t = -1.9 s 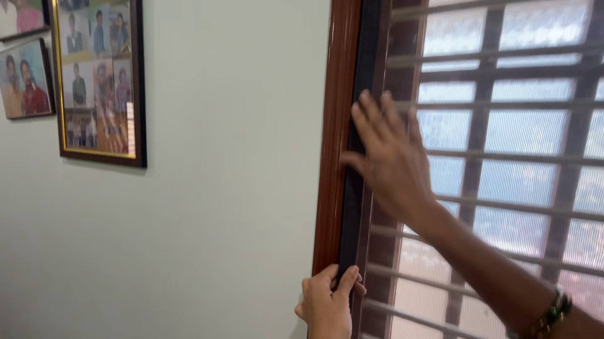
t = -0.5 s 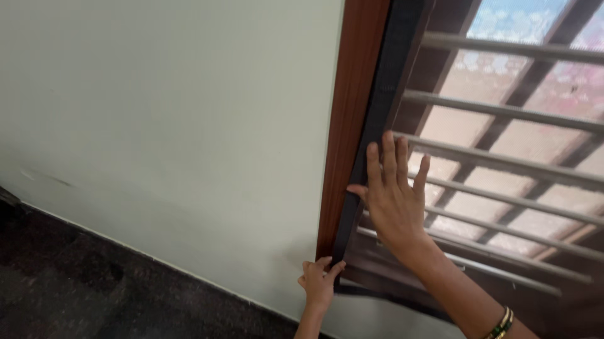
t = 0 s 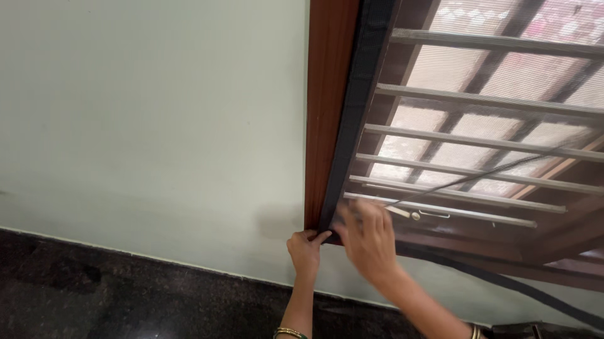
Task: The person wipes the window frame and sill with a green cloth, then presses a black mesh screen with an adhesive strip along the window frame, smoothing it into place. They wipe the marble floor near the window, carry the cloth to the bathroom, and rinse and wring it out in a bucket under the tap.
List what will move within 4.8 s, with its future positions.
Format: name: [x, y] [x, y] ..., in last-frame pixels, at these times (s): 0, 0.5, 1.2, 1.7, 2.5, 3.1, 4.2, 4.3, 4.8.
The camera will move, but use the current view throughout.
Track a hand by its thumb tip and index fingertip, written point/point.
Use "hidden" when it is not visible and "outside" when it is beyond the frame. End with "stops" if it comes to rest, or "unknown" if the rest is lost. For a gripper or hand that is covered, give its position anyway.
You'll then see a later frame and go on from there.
black-edged mesh window screen: [472, 141] [471, 164] [472, 162] [480, 168] [475, 171] [452, 154] [515, 162] [512, 160] [527, 152]
left hand: [330, 231]/[316, 235] [342, 256]/[340, 255] [331, 241]/[325, 241] [330, 238]/[320, 243] [374, 261]/[376, 257] [387, 277]/[391, 264] [470, 284]/[490, 269] [478, 288]/[498, 275] [504, 287]/[521, 279]
right hand: [337, 225]/[343, 205] [361, 249]/[357, 247] [353, 243]/[350, 246] [355, 248]/[359, 249] [391, 250]/[400, 253] [429, 254]/[436, 260] [534, 279]/[540, 286] [538, 275]/[545, 284] outside

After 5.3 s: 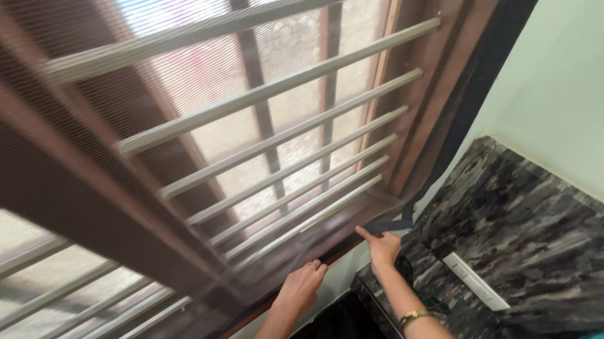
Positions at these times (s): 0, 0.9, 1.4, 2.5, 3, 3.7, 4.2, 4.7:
black-edged mesh window screen: [245, 151] [263, 156] [262, 161] [269, 140] [269, 123] [270, 106] [258, 80] [261, 37]
brass window stay arm: [389, 198] [366, 211] [351, 211] [351, 211] [351, 211] [351, 211] [351, 211] hidden
left hand: [310, 285]/[321, 273] [376, 256]/[378, 258] [372, 237]/[368, 233] [369, 244]/[383, 226] [368, 249]/[389, 227] [373, 248]/[386, 221] [390, 230]/[391, 225] [420, 144]/[442, 110]
right hand: [358, 231]/[369, 240] [370, 244]/[361, 231] [409, 228]/[396, 223] [393, 215]/[397, 218] [397, 208]/[407, 211] [400, 191]/[410, 184] [415, 164]/[422, 164] [445, 126]/[451, 119]

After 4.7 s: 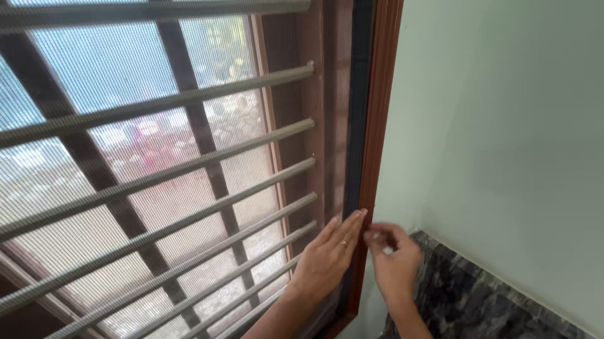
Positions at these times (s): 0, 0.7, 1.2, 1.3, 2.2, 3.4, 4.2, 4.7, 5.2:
black-edged mesh window screen: [184, 165] [175, 90] outside outside outside outside [197, 203] [214, 239] [214, 239]
left hand: [343, 251]/[356, 219] [350, 216]/[354, 180] [352, 51]/outside [355, 26]/outside outside outside outside outside outside
right hand: [366, 231]/[371, 224] [367, 176]/[368, 175] outside outside outside outside [343, 228]/[391, 197] outside/[355, 302] [383, 333]/[381, 329]

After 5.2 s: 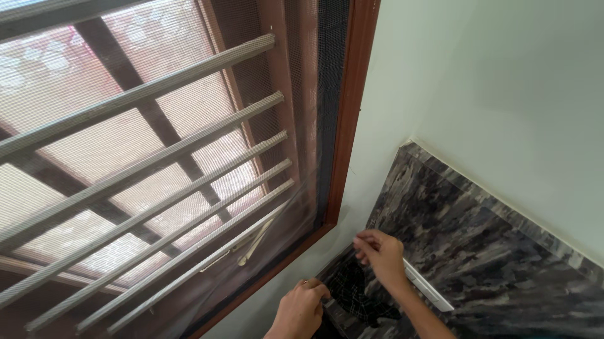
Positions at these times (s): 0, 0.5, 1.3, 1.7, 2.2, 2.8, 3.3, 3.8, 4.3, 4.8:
green plaid cloth: [359, 292] [355, 291] [352, 299] outside outside outside outside hidden hidden hidden
left hand: [314, 306]/[325, 301] [298, 329]/[300, 306] outside outside outside outside unknown
right hand: [357, 241]/[356, 237] [351, 271]/[352, 262] [356, 334]/[350, 307] outside outside outside outside unknown

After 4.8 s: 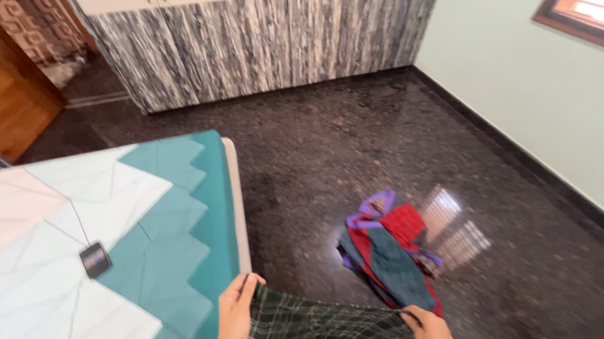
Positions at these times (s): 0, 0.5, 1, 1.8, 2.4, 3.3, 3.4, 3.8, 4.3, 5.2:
green plaid cloth: [326, 318] [309, 213] [272, 141] [259, 140] [278, 190] [279, 192] [278, 193] [282, 196] [281, 195] [270, 198]
left hand: [255, 279]/[263, 285] [255, 203]/[257, 192] [241, 131]/[242, 133] [245, 156]/[246, 152] [265, 219]/[270, 219] [274, 204]/[268, 197] [275, 204]/[273, 197] [247, 201]/[249, 199] [250, 199]/[252, 198] [243, 196]/[245, 194]
right hand: [401, 313]/[403, 306] [363, 216]/[364, 213] [314, 131]/[320, 134] [295, 139]/[293, 138] [318, 194]/[316, 194] [273, 180]/[274, 172] [269, 186]/[267, 177] [283, 196]/[272, 193] [278, 205]/[269, 201] [274, 208]/[266, 204]

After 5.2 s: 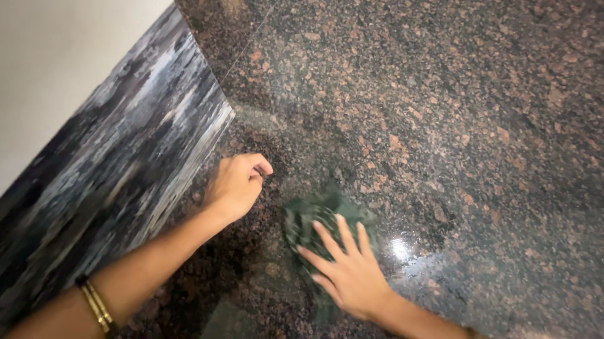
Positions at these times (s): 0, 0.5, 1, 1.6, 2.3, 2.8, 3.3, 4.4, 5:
green plaid cloth: [328, 235] [363, 248] [355, 159] [294, 254] [324, 225] [306, 169] [331, 171] [396, 149] [246, 216]
left hand: [255, 175]/[267, 170] [252, 168]/[265, 164] [271, 163]/[282, 161] [250, 152]/[263, 151] [256, 156]/[268, 154] [243, 150]/[256, 144] [254, 158]/[267, 155] [255, 155]/[268, 147] [255, 147]/[267, 141]
right hand: [314, 278]/[302, 249] [346, 293]/[340, 252] [333, 183]/[337, 155] [300, 235]/[296, 228] [330, 238]/[335, 204] [280, 186]/[300, 153] [333, 188]/[332, 158] [381, 158]/[402, 137] [243, 252]/[233, 211]

